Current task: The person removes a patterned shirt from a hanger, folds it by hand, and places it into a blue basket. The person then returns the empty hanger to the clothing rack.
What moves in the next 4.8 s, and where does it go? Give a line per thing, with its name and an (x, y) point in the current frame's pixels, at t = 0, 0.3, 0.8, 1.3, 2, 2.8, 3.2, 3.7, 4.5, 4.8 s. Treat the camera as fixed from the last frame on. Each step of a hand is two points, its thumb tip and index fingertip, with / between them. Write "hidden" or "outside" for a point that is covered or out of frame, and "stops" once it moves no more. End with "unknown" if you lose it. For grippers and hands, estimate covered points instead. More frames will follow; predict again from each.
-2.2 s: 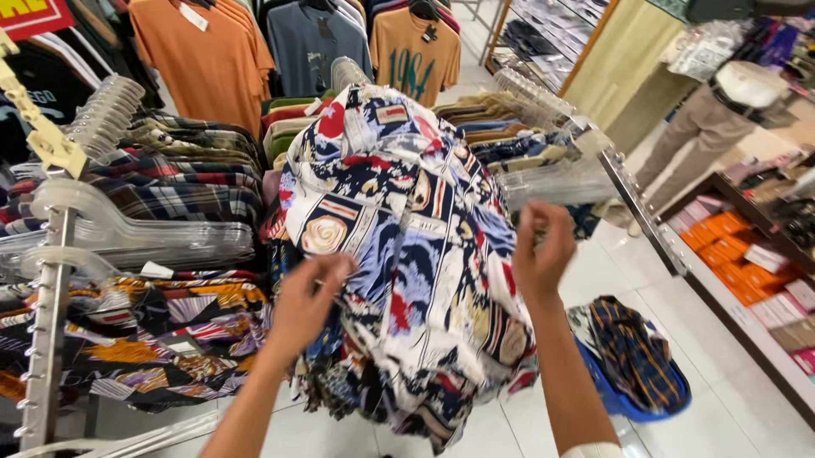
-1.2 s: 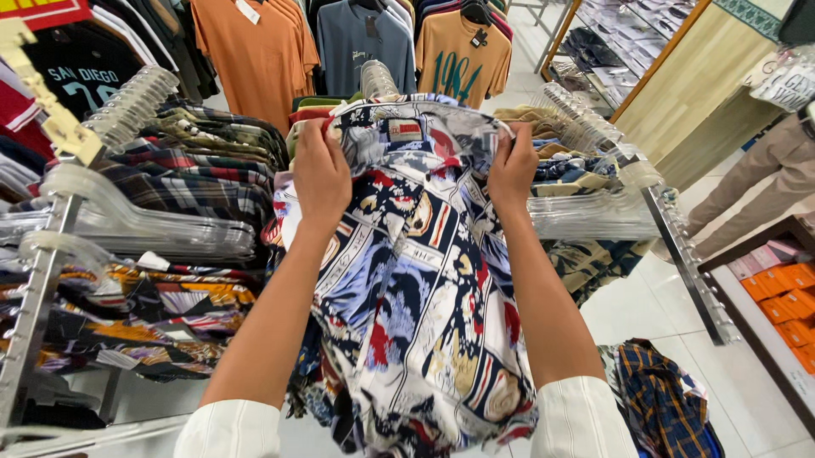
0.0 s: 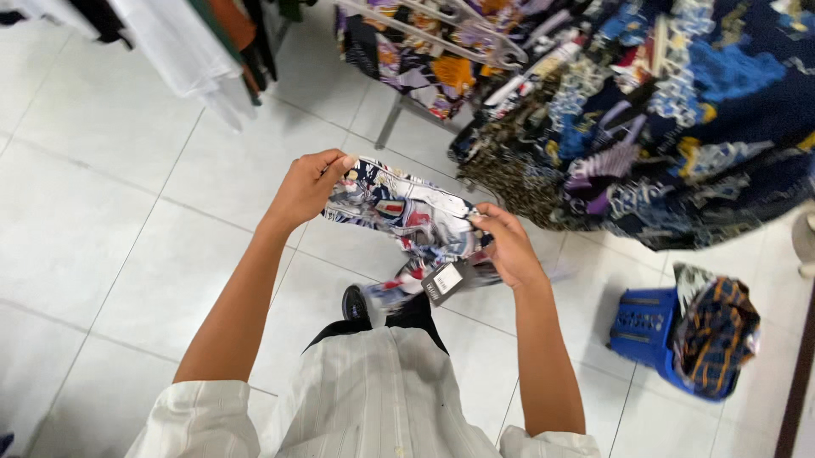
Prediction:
white, navy and red patterned shirt: (410, 226) (346, 238) (279, 252) (129, 177) (234, 229) (162, 151) (222, 221) (213, 207) (236, 148) (272, 135)
clear plastic hanger: (436, 23) (436, 23) (436, 23) (436, 23) (436, 23) (436, 23) (436, 23) (436, 23) (436, 23) outside
left hand: (350, 160)/(350, 180) (291, 195)/(289, 194) (202, 248)/(203, 245) outside (147, 226)/(147, 226) (157, 251)/(156, 240) (109, 207)/(113, 212) (91, 187)/(102, 193) (234, 97)/(223, 123) (255, 82)/(248, 98)
right hand: (472, 219)/(471, 213) (407, 229)/(419, 212) (344, 246)/(344, 245) (165, 55)/(136, 37) (258, 172)/(278, 178) (281, 164)/(279, 169) (249, 154)/(250, 147) (243, 123)/(241, 118) (388, 63)/(379, 51) (438, 9)/outside

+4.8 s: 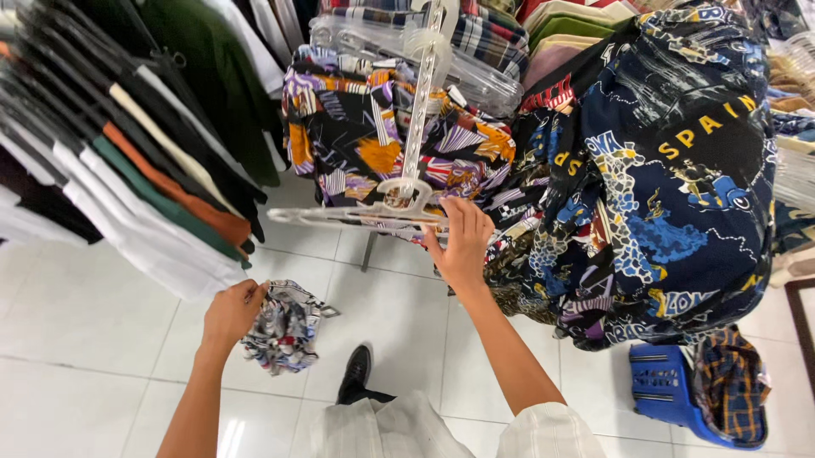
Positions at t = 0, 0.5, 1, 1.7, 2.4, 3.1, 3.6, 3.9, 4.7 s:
white, navy and red patterned shirt: (284, 327) (295, 283) (248, 302) (179, 363) (224, 377) (211, 390) (209, 389) (226, 359) (354, 284)
clear plastic hanger: (386, 215) (377, 210) (362, 294) (264, 368) (279, 363) (285, 361) (243, 348) (209, 318) (346, 259)
left hand: (265, 290)/(259, 303) (273, 265)/(269, 273) (230, 269)/(226, 275) (233, 366)/(232, 359) (216, 380)/(203, 352) (211, 363)/(192, 358) (153, 374)/(133, 371) (144, 361)/(120, 370) (309, 285)/(297, 286)
right hand: (426, 223)/(439, 201) (423, 224)/(430, 230) (394, 310)/(400, 309) (271, 388)/(276, 387) (281, 384)/(277, 385) (296, 373)/(299, 341) (295, 336)/(296, 335) (325, 284)/(323, 282) (423, 273)/(424, 272)

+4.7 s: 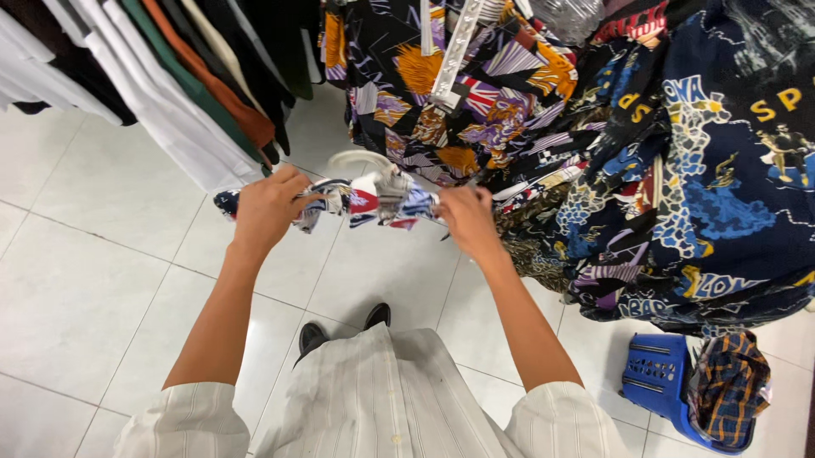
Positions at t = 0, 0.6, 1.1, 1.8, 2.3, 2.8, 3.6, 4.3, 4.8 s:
white, navy and red patterned shirt: (363, 204) (418, 210) (392, 172) (380, 137) (392, 148) (396, 171) (398, 167) (400, 174) (399, 185)
clear plastic hanger: (360, 178) (467, 147) (425, 107) (413, 96) (420, 103) (429, 124) (439, 118) stops
left hand: (317, 194)/(304, 192) (414, 163)/(403, 153) (373, 134)/(366, 123) (339, 121)/(345, 72) (373, 107)/(381, 95) (305, 140)/(295, 122) (277, 300)/(266, 295) (363, 218)/(352, 199) (357, 238)/(341, 221)
right hand: (437, 208)/(439, 207) (490, 203)/(487, 206) (462, 166)/(463, 174) (449, 153)/(443, 127) (449, 148)/(445, 135) (480, 204)/(495, 197) (380, 178)/(385, 195) (389, 234)/(393, 234) (362, 269)/(370, 265)

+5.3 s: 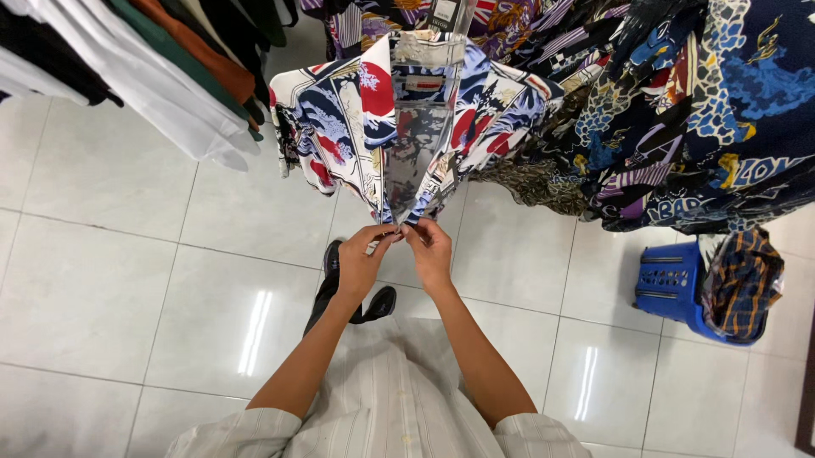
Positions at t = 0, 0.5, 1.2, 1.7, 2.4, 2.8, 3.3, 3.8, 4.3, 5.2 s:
white, navy and red patterned shirt: (405, 127) (408, 130) (378, 119) (374, 119) (378, 116) (378, 121) (376, 126) (380, 124) stops
left hand: (394, 236)/(396, 226) (390, 238)/(394, 234) (340, 225)/(346, 218) (345, 224)/(354, 219) (365, 224)/(363, 224) (362, 228)/(360, 228) (355, 235)/(345, 212) (365, 244)/(355, 221) (374, 247)/(361, 223) (361, 172)/(358, 153)
right hand: (403, 227)/(407, 223) (405, 238)/(404, 235) (363, 234)/(356, 229) (361, 231)/(363, 226) (360, 236)/(368, 236) (356, 243)/(367, 242) (364, 244)/(365, 243) (370, 242)/(369, 238) (395, 193)/(398, 198) (391, 223)/(393, 220)

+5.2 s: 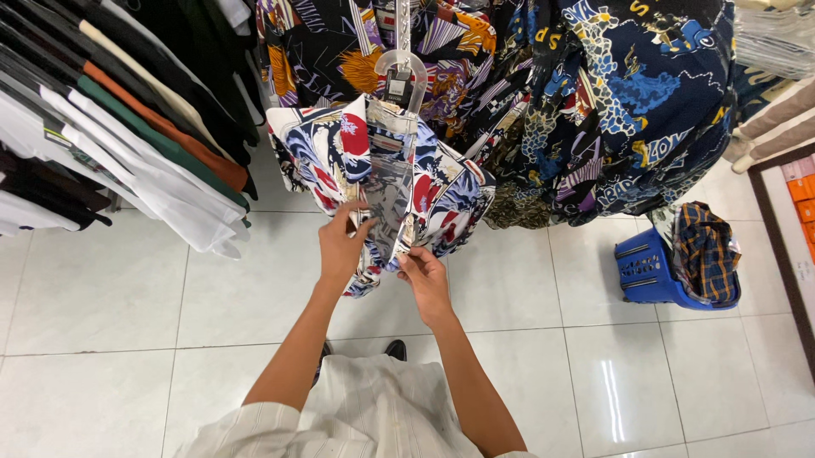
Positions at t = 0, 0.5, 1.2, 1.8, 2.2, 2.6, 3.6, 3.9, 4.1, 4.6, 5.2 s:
left hand: (372, 217)/(366, 202) (377, 244)/(374, 238) (377, 239)/(382, 232) (373, 239)/(379, 233) (372, 237)/(380, 229) (370, 238)/(380, 231) (383, 233)/(383, 231) (376, 232)/(363, 216) (378, 233)/(363, 218) (380, 235)/(367, 223) (385, 244)/(374, 224)
right hand: (402, 256)/(402, 254) (399, 240)/(402, 240) (388, 242)/(386, 241) (388, 242)/(383, 238) (388, 241)/(383, 236) (381, 243)/(385, 241) (377, 245)/(387, 245) (381, 242)/(386, 245) (389, 237)/(388, 241) (390, 237)/(386, 235) (413, 204)/(411, 208)

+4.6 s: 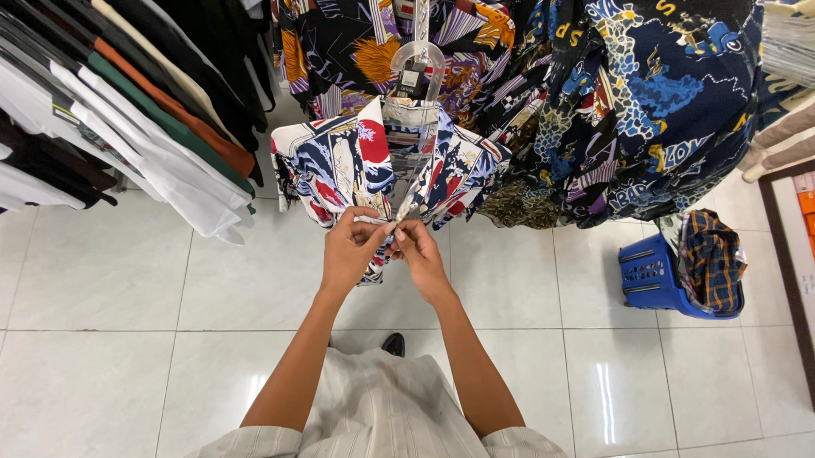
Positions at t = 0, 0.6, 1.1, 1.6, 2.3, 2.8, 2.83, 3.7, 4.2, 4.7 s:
white, navy and red patterned shirt: (388, 168) (392, 166) (386, 163) (394, 161) (403, 161) stops
left hand: (389, 231)/(377, 217) (394, 239)/(383, 218) (388, 229)/(383, 201) (393, 164)/(391, 162) (416, 185)/(416, 179) (411, 183)/(410, 176) (410, 183)/(410, 176) (406, 186)/(411, 178) (408, 199)/(416, 180) (406, 208)/(415, 178)
right hand: (399, 232)/(394, 230) (424, 200)/(421, 205) (422, 207)/(424, 210) (426, 221)/(431, 224) (417, 201)/(422, 203) (421, 195)/(415, 195) (420, 196)/(415, 194) (413, 199)/(415, 194) stops

